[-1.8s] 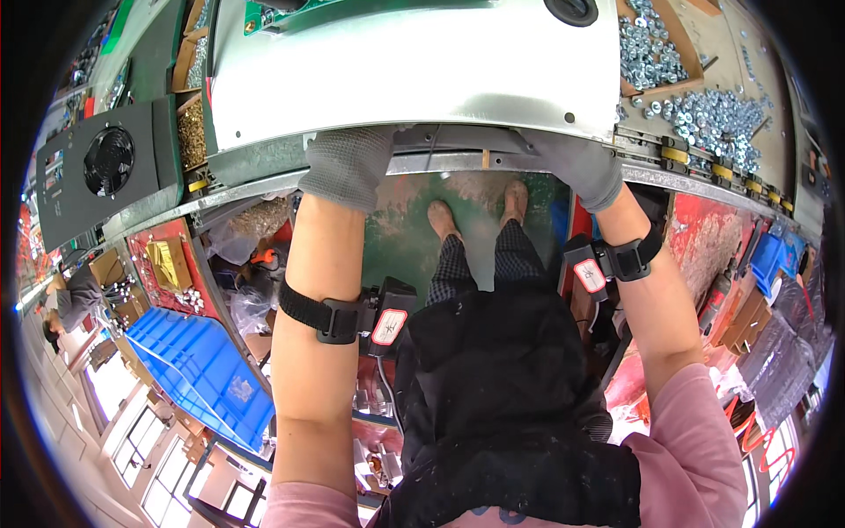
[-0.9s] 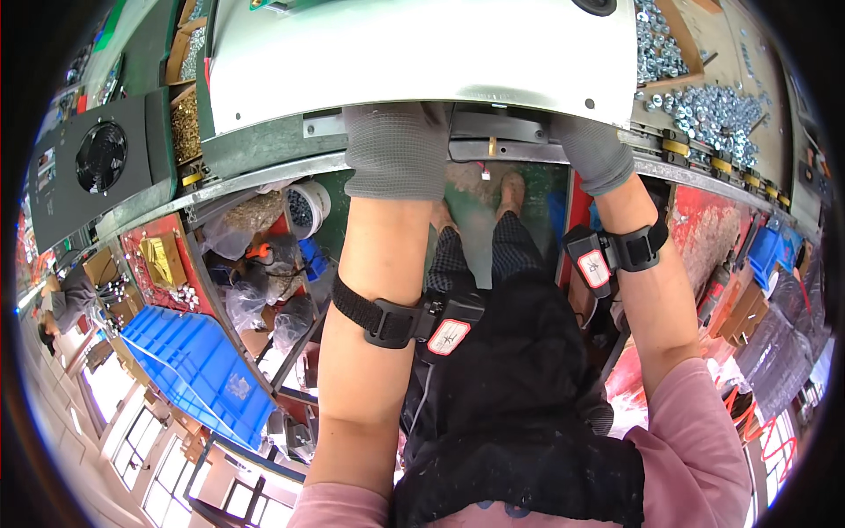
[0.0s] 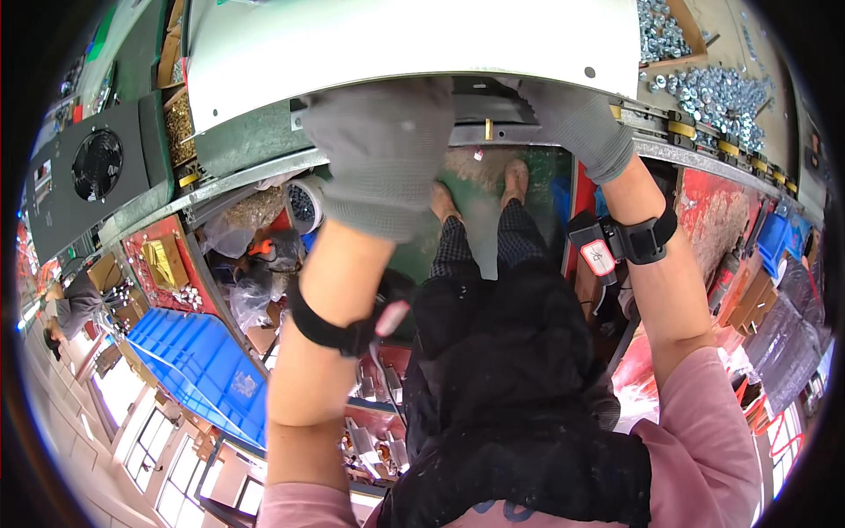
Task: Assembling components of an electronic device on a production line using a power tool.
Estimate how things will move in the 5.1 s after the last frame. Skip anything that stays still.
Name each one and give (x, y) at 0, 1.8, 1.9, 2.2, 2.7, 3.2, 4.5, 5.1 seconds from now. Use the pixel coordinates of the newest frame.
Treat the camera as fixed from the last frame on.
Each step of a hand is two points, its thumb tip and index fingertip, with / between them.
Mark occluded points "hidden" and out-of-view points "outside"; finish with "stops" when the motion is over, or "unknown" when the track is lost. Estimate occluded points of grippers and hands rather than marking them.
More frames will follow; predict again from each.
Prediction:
left hand: (432, 54)/(406, 10) (455, 122)/(457, 88) (454, 123)/(457, 89) (460, 120)/(464, 88) (469, 126)/(475, 94) (492, 111)/(502, 70) (475, 153)/(475, 118) (440, 240)/(441, 208)
right hand: (494, 82)/(502, 58) (579, 88)/(585, 62) (596, 88)/(600, 64) (601, 94)/(603, 71) (602, 98)/(597, 77) unknown

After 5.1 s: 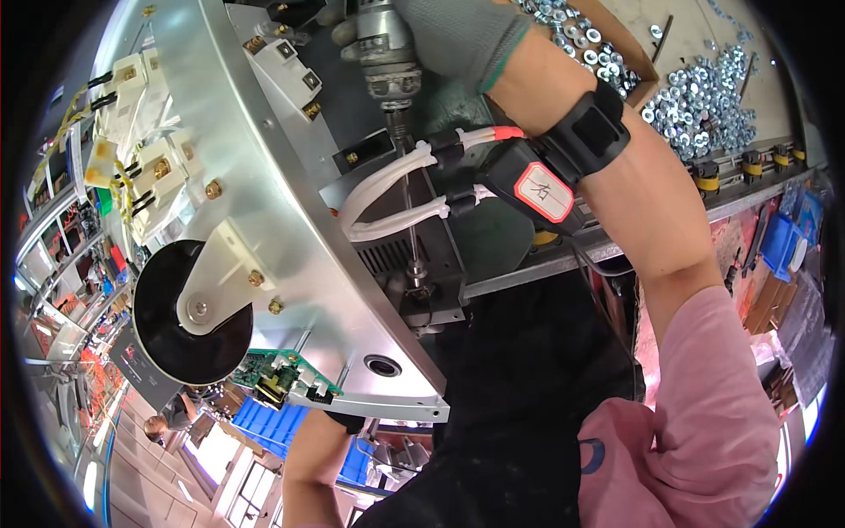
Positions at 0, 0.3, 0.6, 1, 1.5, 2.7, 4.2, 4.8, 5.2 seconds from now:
long-shaft pneumatic socket driver: (387, 59) (367, 68) (354, 77) (352, 81) outside hidden hidden hidden hidden
left hand: (447, 343)/(444, 317) (445, 346)/(441, 319) (444, 349)/(439, 323) (441, 355)/(435, 329) (441, 339)/(431, 306) (321, 474)/(338, 456) (371, 303)/(374, 240) (372, 309)/(375, 247) (353, 286)/(350, 225)
right hand: outside (321, 6)/(318, 20) (307, 10)/(308, 33) (299, 15)/(304, 39) unknown

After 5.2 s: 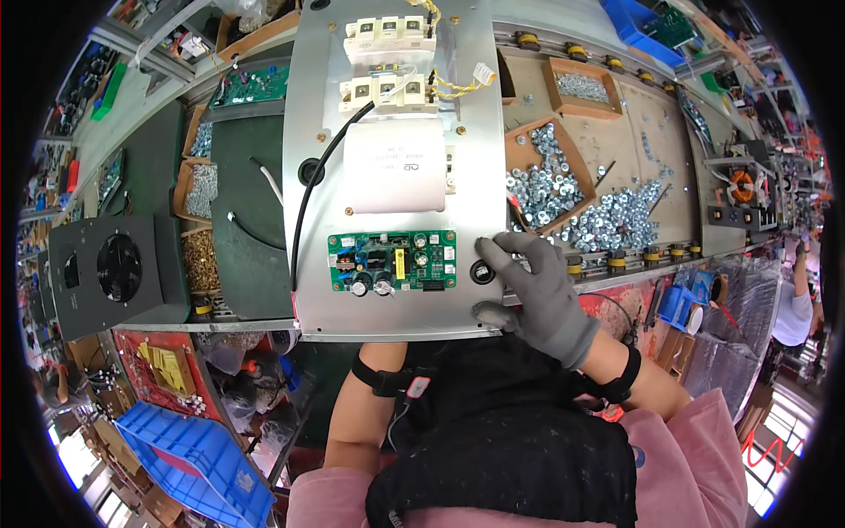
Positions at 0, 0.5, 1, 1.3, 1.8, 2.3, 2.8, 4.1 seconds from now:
metal device chassis with components: (396, 158) (396, 158) (396, 158) (396, 158) (396, 158) (396, 158) (396, 158) (347, 184)
thin red wire: hidden hidden hidden hidden hidden hidden (493, 257) (366, 96)
left hand: (414, 255)/(417, 219) (418, 286)/(421, 245) (419, 264)/(419, 224) (421, 277)/(415, 234) (454, 266)/(446, 223) (467, 277)/(464, 234) (440, 283)/(435, 244) (198, 175)/(210, 188)
right hand: (484, 313)/(485, 245) (482, 312)/(484, 244) (482, 308)/(482, 246) (487, 284)/(479, 263) (490, 290)/(478, 263) (491, 288)/(476, 260) (534, 248)/(530, 224) (534, 117)/(542, 113)

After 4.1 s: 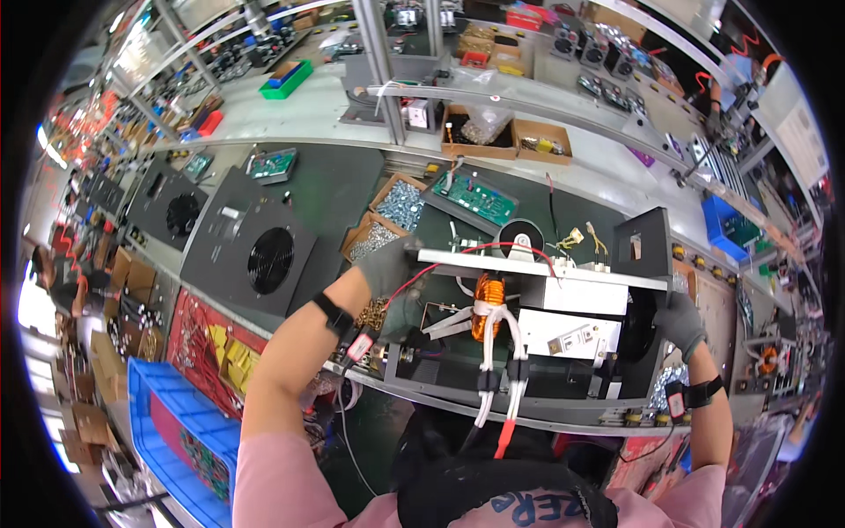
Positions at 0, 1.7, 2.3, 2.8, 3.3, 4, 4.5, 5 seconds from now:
metal device chassis with components: (541, 317) (601, 335) stops
red pneumatic screwdriver: hidden hidden hidden (768, 405) (741, 355) (742, 360) (758, 370) (767, 376)
pair of thick white cables with red and black sleeves: (499, 389) (499, 389) (499, 389) (499, 389) (499, 389) (499, 389) (637, 241) (662, 335)
left hand: (422, 243)/(430, 261) (333, 320)/(326, 319) (351, 308)/(351, 302) (353, 282)/(363, 272) (621, 302)/(615, 331) (623, 313)/(613, 342) (623, 305)/(624, 295) (536, 313)/(523, 304)
right hand: (659, 312)/(662, 309) (644, 476)/(642, 475) (679, 475)/(683, 474) (787, 429)/(779, 392) (755, 367)/(769, 332) (747, 380)/(765, 340) unknown

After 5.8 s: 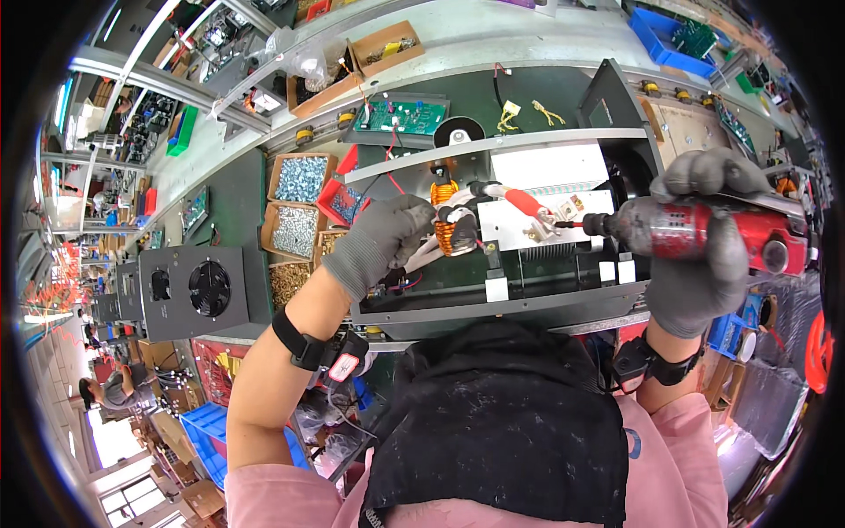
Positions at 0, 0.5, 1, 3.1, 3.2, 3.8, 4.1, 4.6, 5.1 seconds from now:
red pneumatic screwdriver: (693, 231) (641, 214) (589, 213) (244, 458) (220, 458) (172, 448) (164, 387) (173, 400) (188, 419)
thin red wire: (391, 165) (396, 178) (400, 179) hidden hidden hidden hidden hidden hidden
left hand: (428, 222)/(428, 229) (439, 229)/(443, 233) (442, 227)/(445, 231) (315, 350)/(348, 361) (292, 358)/(318, 369) (218, 392)/(239, 402) (202, 425)/(223, 418) (275, 447)/(276, 446) (207, 440)/(208, 438)
right hand: (721, 235)/(732, 170) (625, 201)/(639, 152) (548, 200)/(566, 162) (254, 490)/(229, 428) (228, 487)/(208, 435) (176, 469)/(157, 439) (138, 383)/(143, 379) unknown

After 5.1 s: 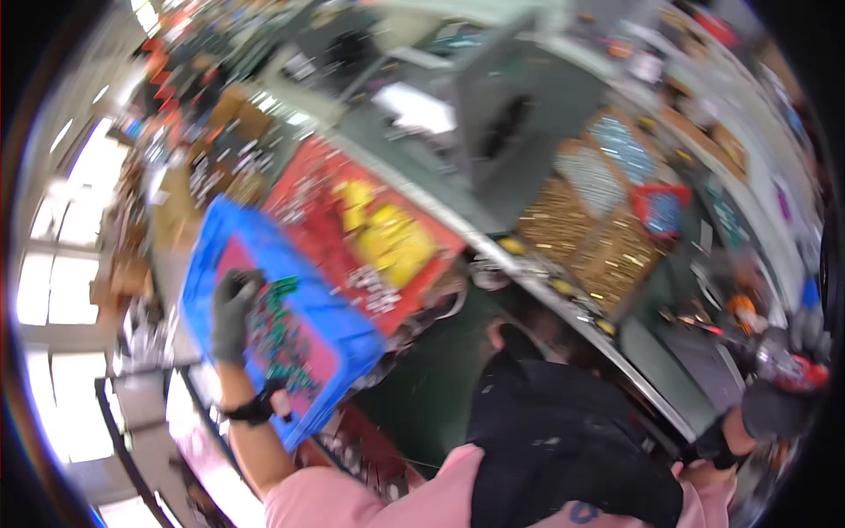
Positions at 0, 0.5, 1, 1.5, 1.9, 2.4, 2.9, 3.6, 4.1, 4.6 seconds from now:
red pneumatic screwdriver: (786, 366) hidden hidden (805, 383) (806, 381) (797, 374) (798, 375) (802, 372) (801, 376) (795, 381)
small green circuit board: (281, 286) hidden hidden hidden hidden hidden (746, 371) hidden hidden hidden
left hand: (253, 285)/(254, 282) (744, 391)/(740, 383) (759, 364)/(758, 357) (757, 361)/(759, 357) (759, 361)/(761, 356) (750, 370)/(749, 366) (747, 365)/(753, 355) (766, 352)/(768, 348) (764, 341)/(766, 336) (728, 397)/(728, 392)

